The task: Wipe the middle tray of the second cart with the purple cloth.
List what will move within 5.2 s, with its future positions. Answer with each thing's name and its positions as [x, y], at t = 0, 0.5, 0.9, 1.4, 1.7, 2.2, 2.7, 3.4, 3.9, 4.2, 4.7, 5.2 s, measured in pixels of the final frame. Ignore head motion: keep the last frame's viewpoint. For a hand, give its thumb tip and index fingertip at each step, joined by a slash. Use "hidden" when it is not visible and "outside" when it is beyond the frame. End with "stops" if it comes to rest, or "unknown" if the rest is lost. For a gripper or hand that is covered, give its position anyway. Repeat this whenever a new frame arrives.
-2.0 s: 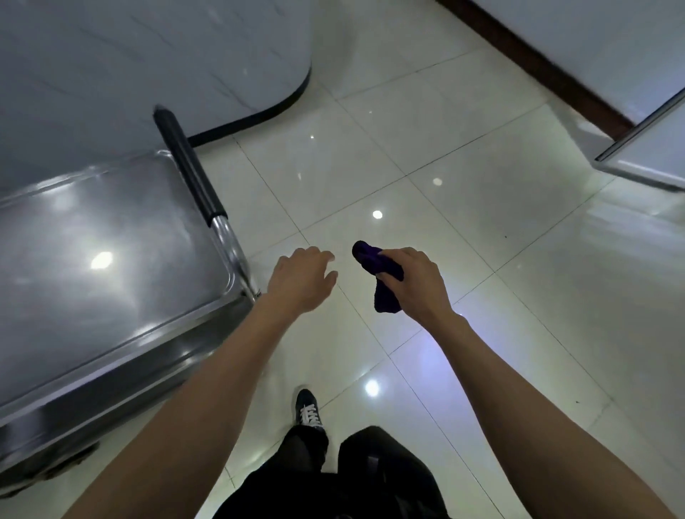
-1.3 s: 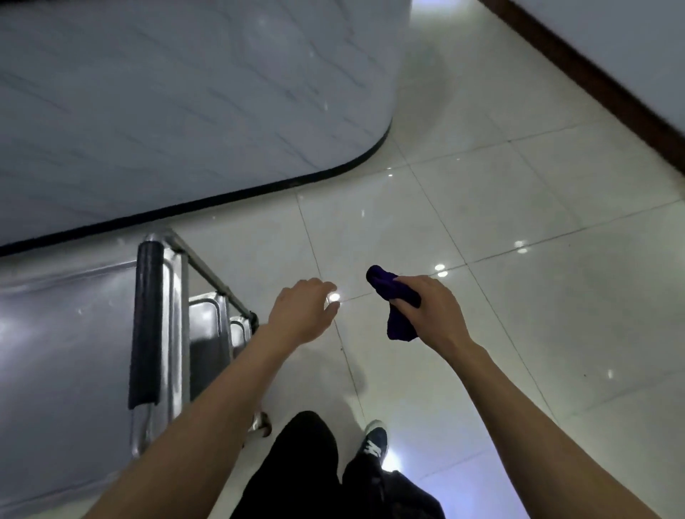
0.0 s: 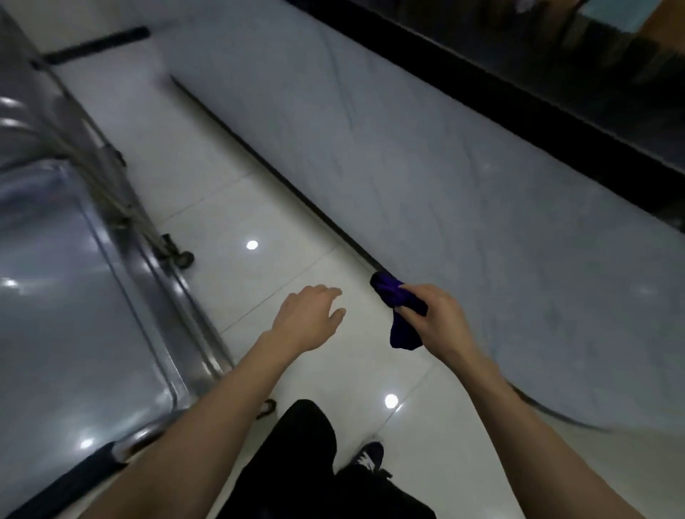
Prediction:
purple cloth: [400, 306] [281, 220] [244, 203] [215, 218] [205, 231] [207, 240] [178, 304] [181, 344] [183, 347] [193, 364] [215, 411] [201, 379]
left hand: [342, 306]/[337, 288] [246, 239]/[238, 233] [210, 239]/[200, 240] [213, 252]/[202, 263] [219, 266]/[211, 277] [233, 270]/[227, 284] [213, 327]/[206, 335] [217, 348]/[211, 359] [238, 367]/[231, 378] [242, 369]/[233, 381] stops
right hand: [400, 310]/[396, 296] [282, 222]/[272, 213] [244, 203]/[232, 200] [218, 218]/[204, 221] [207, 230]/[194, 236] [210, 242]/[196, 247] [180, 303]/[165, 311] [184, 345]/[174, 359] [188, 349]/[178, 364] [199, 367]/[191, 383] [224, 412]/[220, 433] [206, 379]/[201, 397]

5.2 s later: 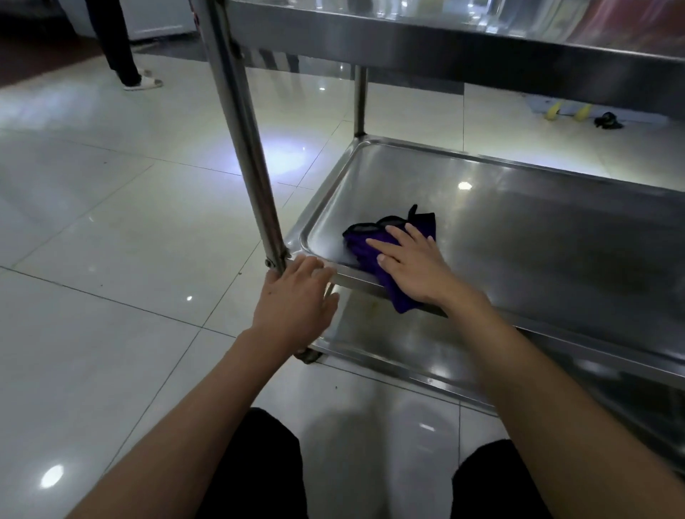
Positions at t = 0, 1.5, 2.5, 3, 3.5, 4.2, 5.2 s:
purple cloth: [390, 253] [489, 262] [418, 232] [601, 296] [577, 283] [388, 211] [493, 287]
left hand: [335, 293]/[332, 270] [379, 266]/[368, 268] [357, 271]/[351, 271] [481, 290]/[469, 281] [406, 273]/[389, 266] [386, 282]/[379, 255] [368, 269]/[359, 240]
right hand: [381, 253]/[368, 236] [477, 266]/[464, 238] [406, 232]/[396, 217] [586, 286]/[578, 264] [560, 284]/[552, 248] [373, 212]/[357, 196] [484, 296]/[469, 270]

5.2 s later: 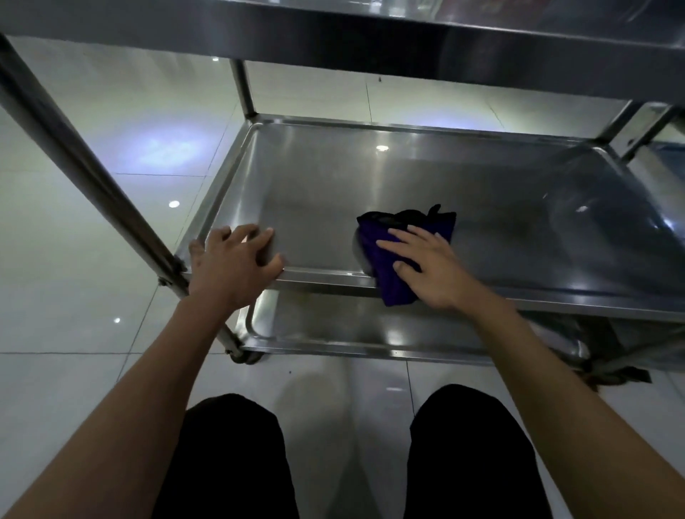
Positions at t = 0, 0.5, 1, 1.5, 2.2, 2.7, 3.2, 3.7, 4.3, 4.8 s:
purple cloth: [402, 248] [375, 259] [389, 260] [384, 255] [561, 267] [682, 280] [513, 239] [409, 219] [491, 230] [504, 231]
left hand: [283, 256]/[270, 228] [253, 263]/[245, 258] [356, 267]/[355, 248] [330, 277]/[333, 276] [470, 283]/[455, 282] [482, 281]/[466, 283] [417, 265]/[405, 260] [388, 266]/[377, 256] [485, 266]/[482, 260] [491, 263]/[472, 263]
right hand: [396, 259]/[379, 237] [354, 275]/[352, 246] [390, 278]/[386, 247] [369, 266]/[359, 243] [549, 272]/[543, 249] [661, 282]/[657, 257] [495, 243]/[489, 217] [402, 227]/[390, 205] [517, 239]/[495, 216] [501, 238]/[486, 220]

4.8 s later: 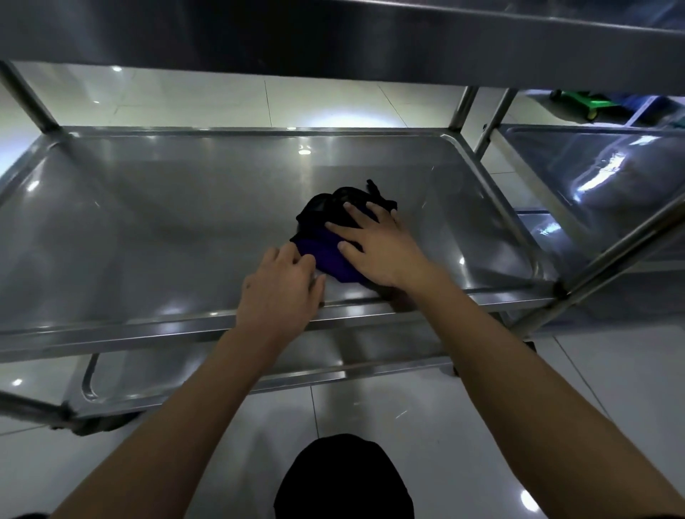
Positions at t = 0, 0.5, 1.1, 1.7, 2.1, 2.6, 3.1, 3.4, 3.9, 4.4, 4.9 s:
purple cloth: [345, 232] [466, 221] [400, 217] [218, 210] [257, 210] [408, 202] [485, 236] [482, 264] [437, 281] [383, 288] [267, 332]
left hand: [320, 272]/[304, 275] [324, 281]/[315, 277] [293, 269]/[281, 266] [216, 281]/[208, 259] [208, 281]/[197, 267] [371, 306]/[328, 274] [410, 302]/[363, 262] [408, 304]/[361, 265] [357, 309]/[337, 278] [321, 311]/[317, 288] [176, 360]/[183, 332]
right hand: [340, 241]/[328, 222] [465, 227]/[461, 209] [390, 224]/[385, 204] [201, 226]/[194, 206] [262, 218]/[251, 204] [415, 207]/[406, 192] [488, 246]/[484, 228] [482, 280]/[479, 257] [426, 294]/[430, 268] [365, 310]/[372, 280] [253, 358]/[250, 330]

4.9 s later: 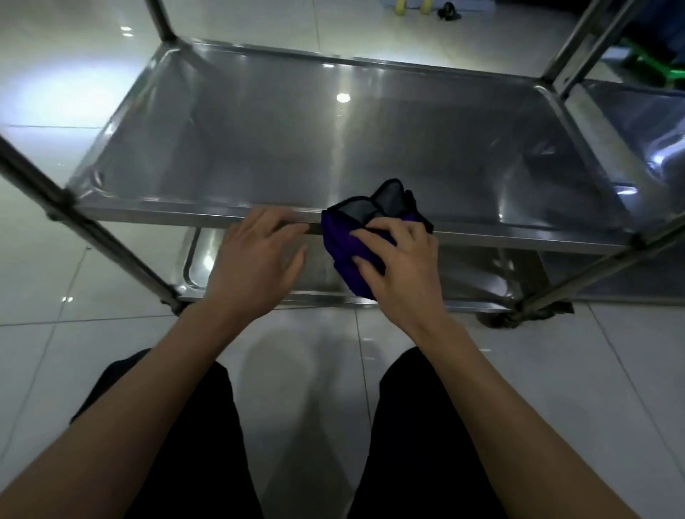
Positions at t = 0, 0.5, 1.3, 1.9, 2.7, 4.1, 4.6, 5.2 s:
purple cloth: [374, 235] [281, 297] [275, 273] [260, 268] [248, 260] [332, 258] [227, 238] [300, 241]
left hand: [298, 248]/[301, 228] [219, 281]/[218, 266] [212, 308]/[220, 294] [207, 314]/[205, 293] [211, 309]/[205, 293] [243, 294]/[239, 289] [236, 312]/[235, 282] [254, 298]/[242, 286]
right hand: [360, 256]/[358, 233] [279, 301]/[272, 282] [263, 285]/[267, 266] [246, 280]/[244, 262] [236, 272]/[233, 257] [315, 266]/[313, 249] [209, 246]/[200, 234] [285, 247]/[285, 232]

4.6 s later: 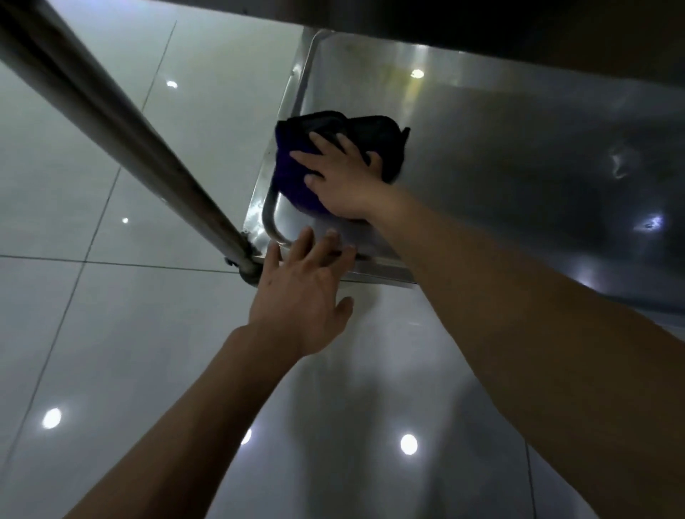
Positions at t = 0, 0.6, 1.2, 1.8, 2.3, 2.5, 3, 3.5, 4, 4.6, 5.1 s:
purple cloth: [337, 161] [461, 180] [631, 224] [595, 269] [634, 267] [673, 270] outside outside [627, 226] [598, 205] outside
left hand: [353, 297]/[352, 241] [392, 280]/[362, 250] [491, 304]/[459, 265] [474, 298]/[453, 264] [610, 314]/[578, 297] [646, 342]/[625, 310] [667, 345]/[641, 317] [665, 360]/[657, 306] [552, 314]/[547, 280] [583, 286]/[554, 278] [654, 298]/[639, 277]
right hand: [308, 172]/[291, 149] [435, 187]/[432, 161] [603, 225]/[606, 199] [568, 281]/[563, 251] [619, 282]/[608, 252] [659, 285]/[649, 255] outside outside [604, 237]/[592, 207] [592, 218]/[578, 193] outside

